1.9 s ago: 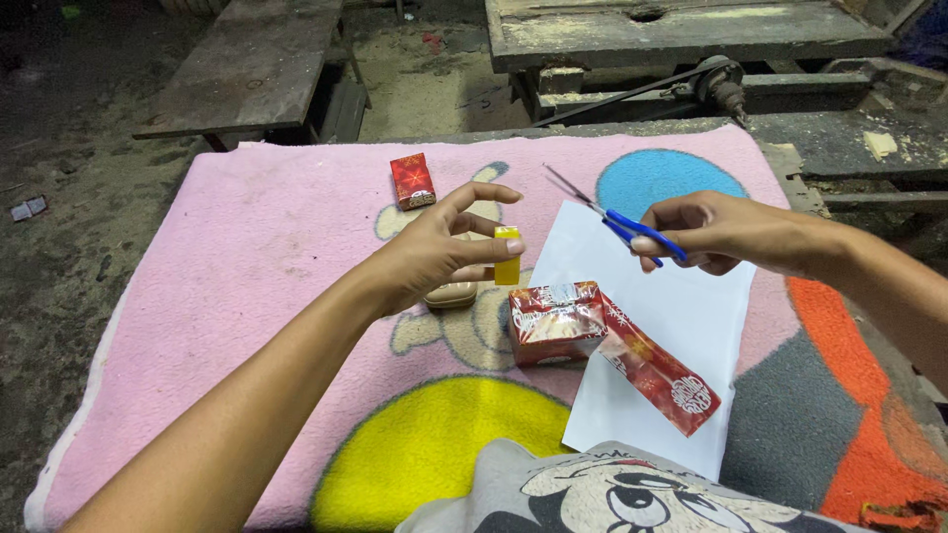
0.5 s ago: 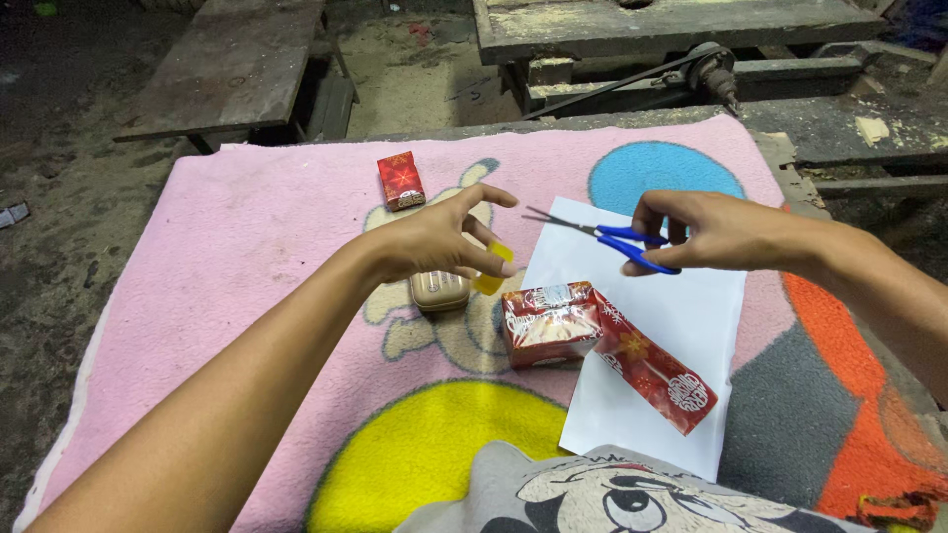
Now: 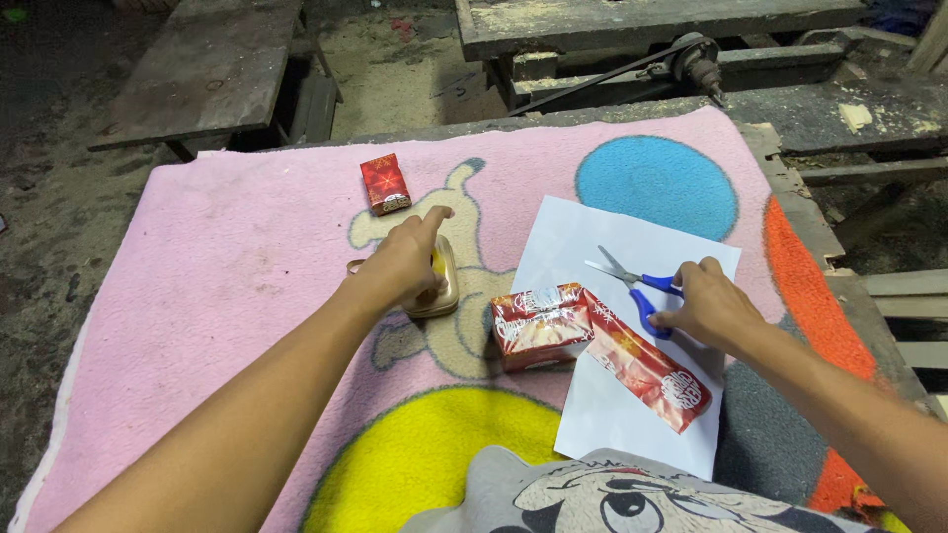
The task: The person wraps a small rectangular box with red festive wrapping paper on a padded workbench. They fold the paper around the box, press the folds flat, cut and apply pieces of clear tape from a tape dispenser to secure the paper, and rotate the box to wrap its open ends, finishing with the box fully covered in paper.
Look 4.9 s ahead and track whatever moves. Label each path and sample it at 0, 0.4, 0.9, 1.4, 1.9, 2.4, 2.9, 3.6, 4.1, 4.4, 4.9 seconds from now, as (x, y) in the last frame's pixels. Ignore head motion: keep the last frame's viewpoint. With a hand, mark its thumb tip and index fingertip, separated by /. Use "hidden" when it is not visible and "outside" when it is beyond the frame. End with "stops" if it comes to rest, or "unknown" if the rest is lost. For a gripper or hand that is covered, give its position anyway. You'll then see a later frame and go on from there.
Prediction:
blue-handled scissors: (637, 284) (645, 305) stops
yellowish tape roll: (438, 266) (432, 265) (419, 261) stops
larger box wrapped in red paper: (541, 326) (541, 326) (541, 326) (546, 318) (547, 319) (548, 319) (548, 320) (556, 314) (558, 316) (553, 318) (546, 313)
left hand: (446, 291)/(454, 207) (519, 261)/(497, 195) (565, 261)/(555, 200) (542, 303)/(539, 278) (545, 323)/(542, 295) (544, 322)/(542, 295) (547, 316)/(543, 294) (562, 314)/(552, 299) (562, 319)/(550, 302) (558, 323)/(550, 303) (552, 316)/(539, 275)
right hand: (653, 322)/(679, 286) (614, 230)/(615, 224) (567, 190)/(563, 189) (590, 282)/(596, 285) (573, 306)/(589, 307) (572, 304)/(586, 304) (574, 304)/(585, 304) (575, 318)/(587, 312) (573, 321)/(592, 306) (566, 308)/(582, 303) (568, 307)/(587, 295)

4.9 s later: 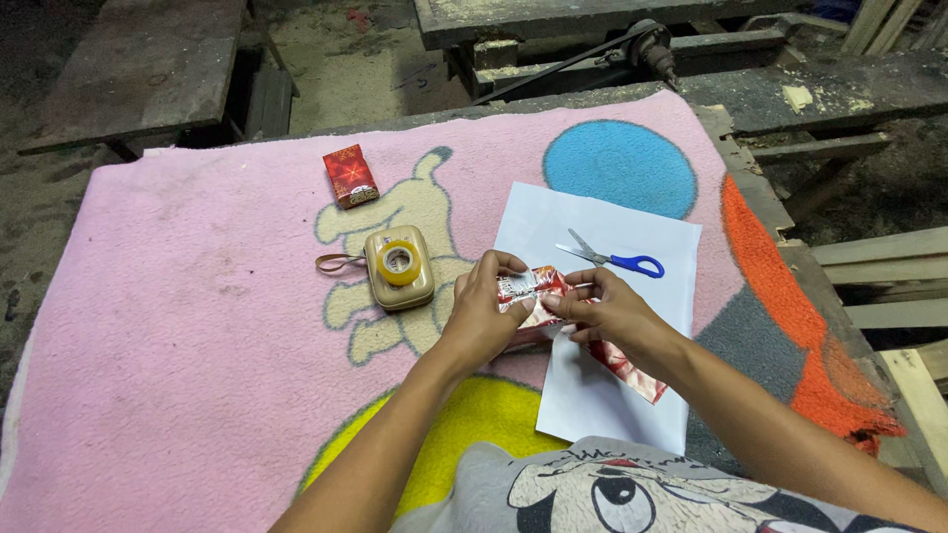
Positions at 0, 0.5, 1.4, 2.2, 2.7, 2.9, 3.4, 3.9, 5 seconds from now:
yellowish tape roll: (398, 261) (398, 261) (402, 267) (493, 224) (507, 225) (508, 226) (511, 242) (511, 270) (536, 300)
left hand: (532, 307)/(518, 268) (447, 268)/(442, 242) (420, 286)/(399, 264) (490, 248)/(484, 231) (503, 247)/(499, 231) (504, 248)/(496, 236) (527, 226)/(501, 211) (523, 229)/(508, 236) (557, 264)/(555, 239)
right hand: (547, 297)/(564, 285) (610, 247)/(596, 274) (569, 278)/(578, 278) (524, 208)/(503, 192) (535, 206)/(530, 198) (534, 203)/(530, 202) (535, 191)/(540, 187) (529, 179)/(531, 171) (550, 192)/(560, 151)

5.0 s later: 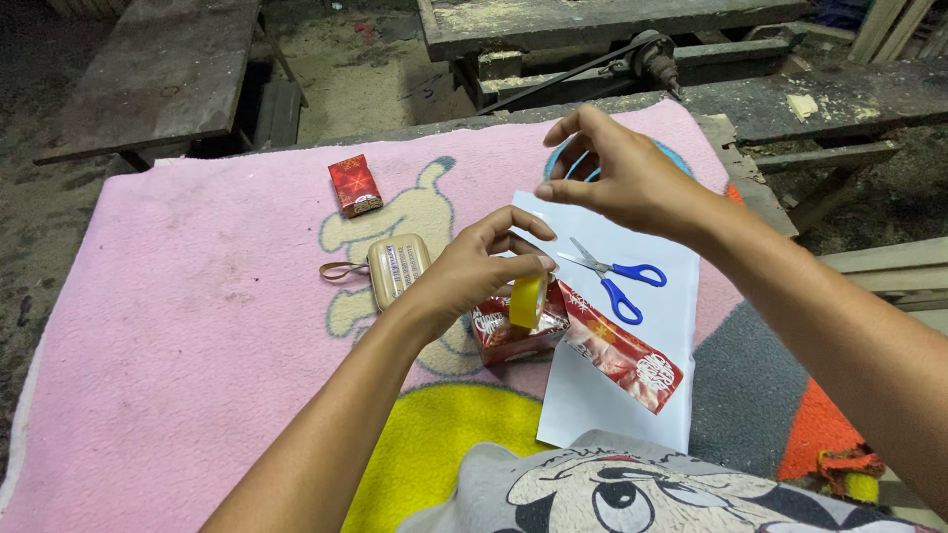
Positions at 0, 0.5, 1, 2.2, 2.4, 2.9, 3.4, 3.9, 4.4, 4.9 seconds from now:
blue-handled scissors: (610, 275) (615, 273) (623, 260) (565, 220) (565, 221) (573, 219) (598, 272) stops
yellowish tape roll: (526, 299) (499, 276) (478, 277) (470, 280) (469, 284) (418, 269) (415, 269) (403, 273) stops
left hand: (551, 265)/(549, 240) (521, 246)/(515, 202) (505, 240)/(494, 201) (500, 254)/(496, 213) (500, 256)/(496, 209) (454, 277)/(451, 208) (434, 298)/(435, 227) (494, 257)/(479, 211) (499, 279)/(488, 249) (512, 272)/(495, 241)
right hand: (543, 193)/(554, 153) (630, 307)/(655, 276) (632, 293)/(644, 289) (601, 247)/(616, 235) (601, 242)/(613, 237) (595, 253)/(611, 214) (606, 309)/(634, 275) (543, 212)/(538, 190) (504, 218)/(507, 213) (499, 231)/(499, 226)

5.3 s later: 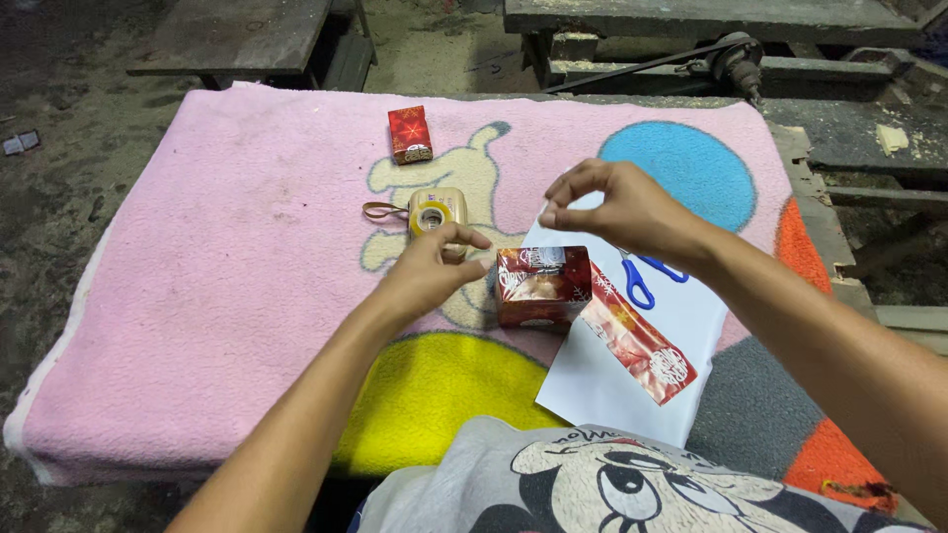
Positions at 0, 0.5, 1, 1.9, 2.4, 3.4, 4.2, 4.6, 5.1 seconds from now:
larger box wrapped in red paper: (542, 286) (532, 287) (530, 288) (532, 287) (535, 292) (550, 297) (555, 294) (561, 287) (573, 271)
left hand: (498, 270)/(496, 245) (500, 295)/(507, 263) (516, 298)/(504, 267) (526, 296)/(506, 264) (520, 300)/(504, 271) (533, 288)/(519, 267) (527, 251)/(532, 265) (542, 234)/(551, 258) (509, 239)/(574, 263)
right hand: (541, 226)/(552, 230) (525, 281)/(536, 282) (528, 287)/(540, 291) (537, 270)/(540, 283) (528, 275)/(553, 232) (570, 281)/(559, 270) (592, 258)/(565, 272) (617, 244)/(578, 254) (626, 236)/(594, 230)

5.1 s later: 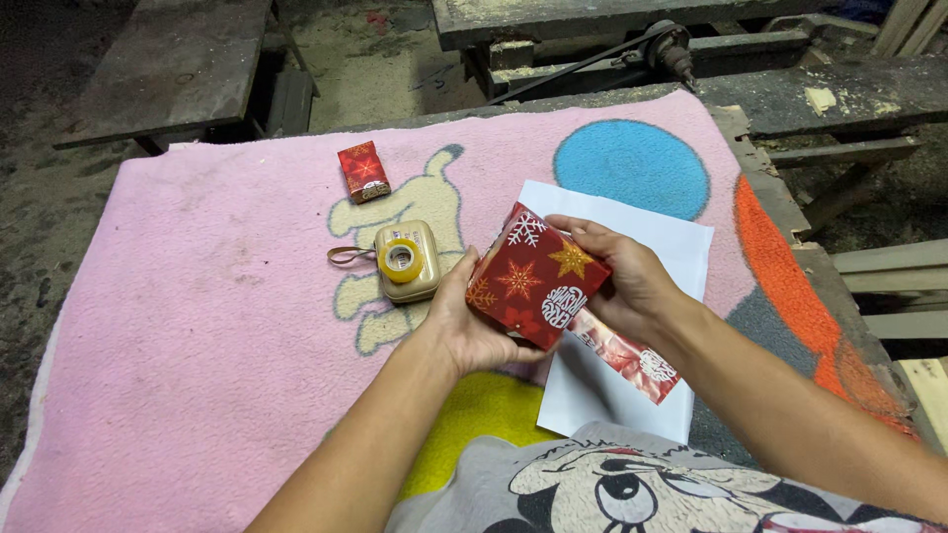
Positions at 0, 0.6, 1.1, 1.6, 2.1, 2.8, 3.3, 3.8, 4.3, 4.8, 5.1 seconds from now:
larger box wrapped in red paper: (535, 277) (534, 283) (520, 286) (516, 278) (529, 276) (520, 301) stops
strip of red wrapping paper: (628, 358) (628, 358) (628, 358) (628, 358) (619, 337) (659, 233) (521, 249) (511, 267) (516, 270) stops
left hand: (471, 252)/(539, 265) (484, 235)/(496, 247) (482, 264)/(502, 272) (503, 281)/(488, 270) (541, 322)/(482, 247) (515, 206)/(487, 200) (459, 234)/(459, 250) (443, 268)/(432, 286) (442, 272)/(438, 302) (444, 278)/(438, 301) (441, 280)/(441, 304)
right hand: (583, 231)/(552, 229) (569, 228)/(537, 271) (530, 252)/(521, 245) (531, 240)/(530, 241) (628, 339)/(652, 316) (695, 246)/(700, 251) (578, 213)/(579, 221) (570, 232)/(570, 236) (580, 231)/(574, 241) stops

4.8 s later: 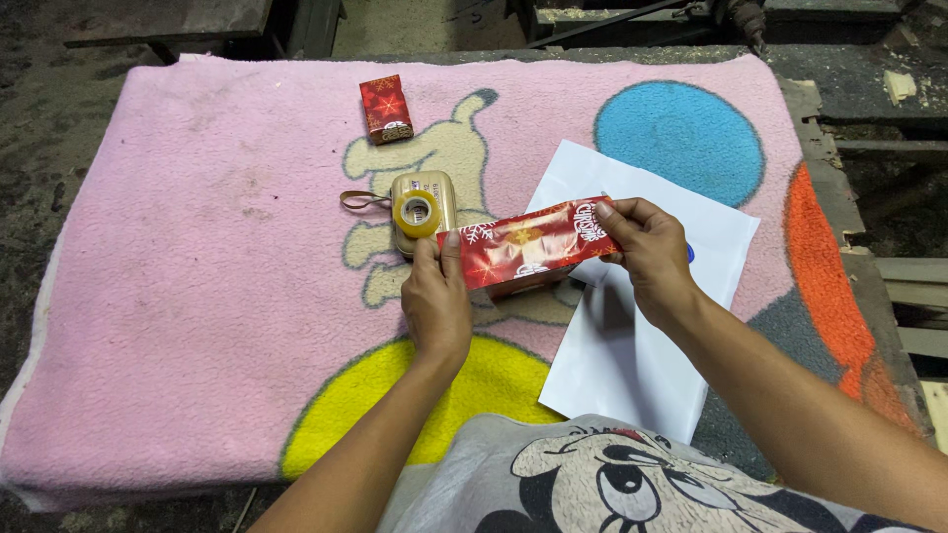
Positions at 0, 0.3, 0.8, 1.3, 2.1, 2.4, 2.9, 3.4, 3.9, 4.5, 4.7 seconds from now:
larger box wrapped in red paper: (527, 284) (527, 284) (527, 284) (527, 284) (542, 268) (540, 268) (537, 270) (535, 286) stops
strip of red wrapping paper: (530, 243) (531, 243) (535, 241) (535, 250) (534, 254) (534, 254) (532, 252) (532, 266) (521, 260) (540, 232) (535, 222)
left hand: (453, 234)/(444, 257) (450, 236)/(447, 260) (447, 234)/(449, 256) (453, 244)/(454, 264) (471, 250)/(470, 264) (471, 259)/(464, 263) (474, 238)/(483, 271) (505, 266)/(500, 275) (502, 266)/(477, 278) (483, 221)/(477, 230) (475, 210)/(466, 225)
right hand: (603, 206)/(597, 213) (603, 208)/(599, 213) (604, 203)/(598, 211) (600, 215)/(592, 224) (578, 225)/(567, 239) (579, 235)/(571, 251) (581, 235)/(571, 250) (580, 257)/(564, 252) (574, 260)/(560, 261) (606, 208)/(601, 213) (600, 200)/(594, 205)

